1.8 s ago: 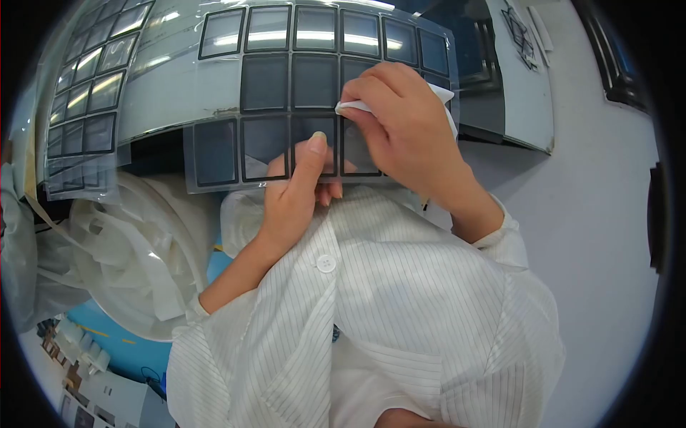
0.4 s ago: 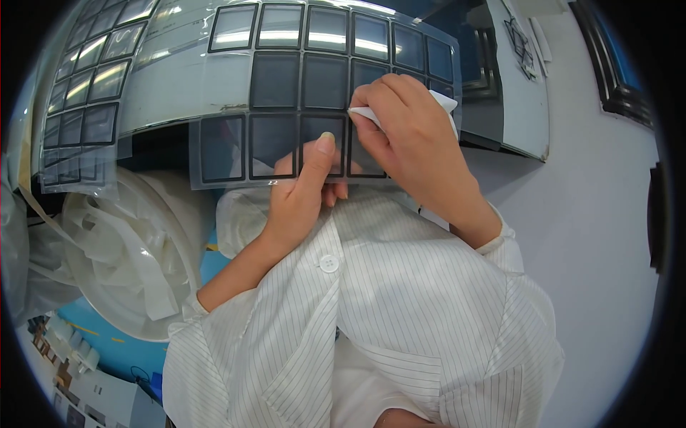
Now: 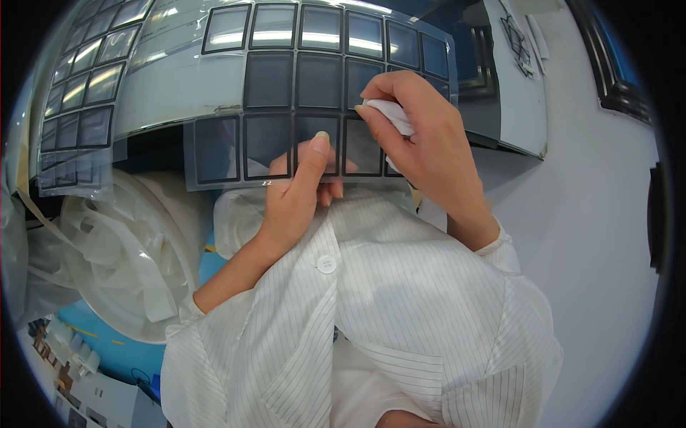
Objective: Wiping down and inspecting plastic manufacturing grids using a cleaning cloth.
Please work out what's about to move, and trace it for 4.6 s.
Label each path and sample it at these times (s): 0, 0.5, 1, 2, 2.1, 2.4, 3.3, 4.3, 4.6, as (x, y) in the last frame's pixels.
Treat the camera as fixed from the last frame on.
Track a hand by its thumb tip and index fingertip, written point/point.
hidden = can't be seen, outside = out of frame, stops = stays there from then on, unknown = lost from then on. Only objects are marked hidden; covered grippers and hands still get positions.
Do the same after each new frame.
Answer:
clear plastic sheet with black frame grid: (344, 83) (343, 84) (342, 85) (329, 87) (329, 87) (326, 80) (345, 63) stops
white cleaning cloth: (393, 116) (392, 127) (405, 139) (508, 119) (506, 118) stops
left hand: (315, 135)/(347, 171) (317, 135)/(346, 171) (314, 136)/(344, 171) (305, 142)/(333, 177) (302, 142)/(330, 176) (296, 130)/(329, 168) (218, 89)/(221, 72) (225, 105)/(241, 85) (230, 100)/(243, 84)
right hand: (367, 112)/(374, 101) (362, 123)/(360, 103) (367, 137)/(357, 113) (531, 96)/(537, 90) (526, 93)/(531, 84) (419, 145)/(431, 95) (384, 134)/(366, 105) stops

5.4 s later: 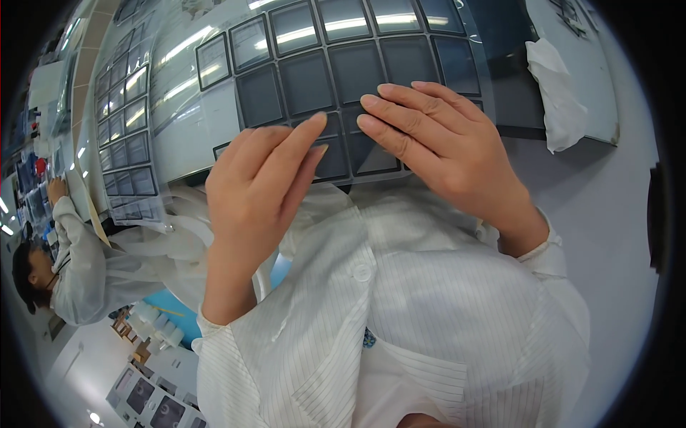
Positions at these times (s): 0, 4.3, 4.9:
left hand: (312, 152)/(314, 127) (327, 142)/(340, 111) (329, 138)/(344, 112)

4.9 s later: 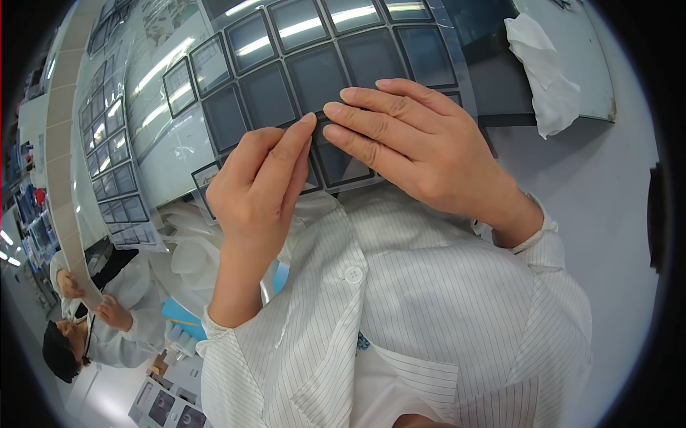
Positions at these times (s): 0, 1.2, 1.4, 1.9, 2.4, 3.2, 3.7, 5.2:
white cleaning cloth: (544, 75) (544, 75) (544, 75) (519, 60) (364, 124) (418, 158) (447, 178) (464, 203)
left hand: (301, 148)/(310, 121) (372, 249)/(354, 250) (362, 213)/(363, 176) (348, 181)/(368, 171) (340, 168)/(371, 170) (299, 171)/(358, 172) (293, 167)/(361, 170) (381, 222)/(382, 168)

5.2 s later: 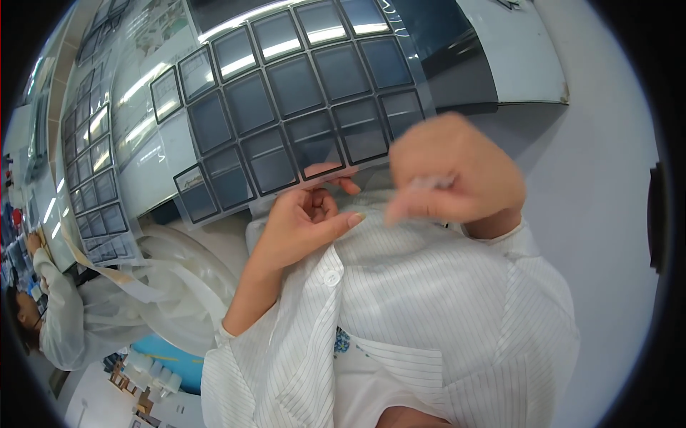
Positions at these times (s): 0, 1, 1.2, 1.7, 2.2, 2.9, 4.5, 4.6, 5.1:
white cleaning cloth: (431, 184) (391, 136) (400, 128) (393, 124) (391, 126) (391, 126) (389, 123) (389, 124) (452, 120)
left hand: (355, 220)/(352, 169) (373, 237)/(376, 213) (345, 161)/(344, 128) (331, 136)/(330, 109) (327, 137)/(327, 107) (327, 136)/(327, 107) (327, 138)/(327, 109) (327, 138)/(327, 110) (368, 241)/(343, 242)
right hand: (398, 228)/(410, 206) (355, 131)/(335, 102) (363, 124)/(365, 104) (362, 119)/(370, 101) (358, 120)/(369, 101) (358, 119)/(367, 102) (358, 118)/(367, 101) (357, 119)/(366, 102) (427, 85)/(432, 82)

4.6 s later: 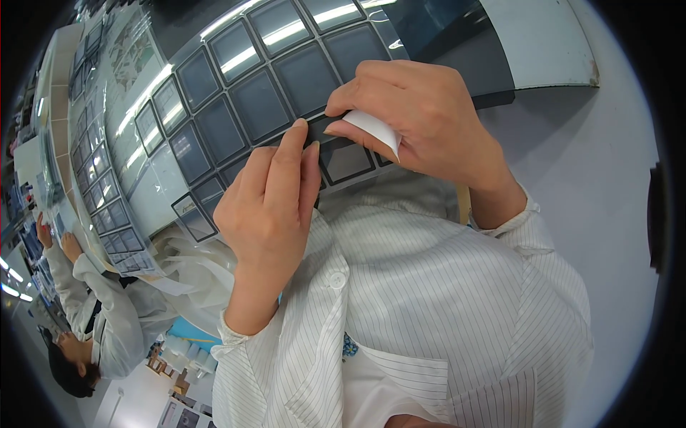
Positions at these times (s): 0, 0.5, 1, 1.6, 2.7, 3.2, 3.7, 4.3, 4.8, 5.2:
clear plastic sheet with black frame grid: (239, 118) (239, 118) (264, 116) (275, 109) (246, 106) (254, 109) (251, 102) (248, 109) stops
white cleaning cloth: (375, 129) (449, 122) (479, 63) (575, 47) outside outside (362, 50) (349, 51) (357, 79) (360, 76)
left hand: (311, 151)/(302, 123) (366, 251)/(338, 256) (317, 222)/(308, 215) (271, 244)/(261, 223) (348, 160)/(342, 107) (320, 175)/(292, 125) (276, 125)/(252, 67) (268, 121)/(255, 78) (261, 113)/(244, 81) (257, 113)/(240, 84)
right hand: (337, 128)/(344, 108) (410, 83)/(417, 77) (465, 33)/(468, 19) (547, 1)/outside outside outside (335, 56)/(338, 38) (327, 54)/(346, 35) (338, 78)/(339, 58) (339, 75)/(339, 56)

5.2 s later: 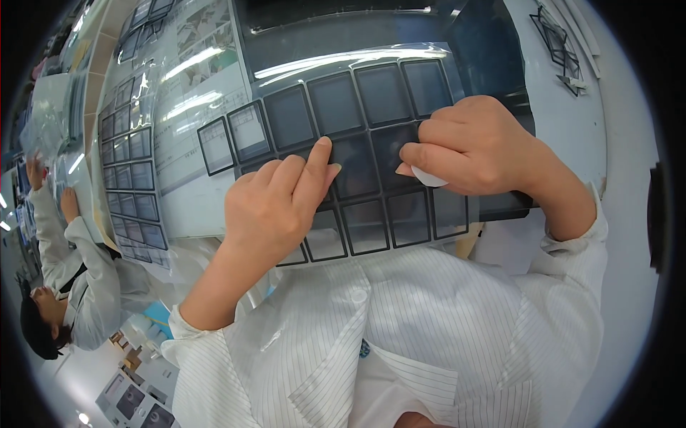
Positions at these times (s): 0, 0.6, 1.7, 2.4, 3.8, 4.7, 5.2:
white cleaning cloth: (429, 178) (423, 175) (425, 107) (410, 97) (391, 123) (501, 84) (387, 131)
left hand: (327, 169)/(325, 141) (322, 167)/(321, 136) (389, 121)/(398, 138) (283, 60)/(306, 95) (356, 161)/(361, 137) (346, 160)/(371, 128) (350, 166)/(370, 146)
right hand: (410, 166)/(421, 156) (407, 162)/(416, 152) (449, 150)/(424, 69) (451, 83)/(443, 92) (407, 146)/(394, 130) (495, 17)/(486, 33) (410, 137)/(389, 122)

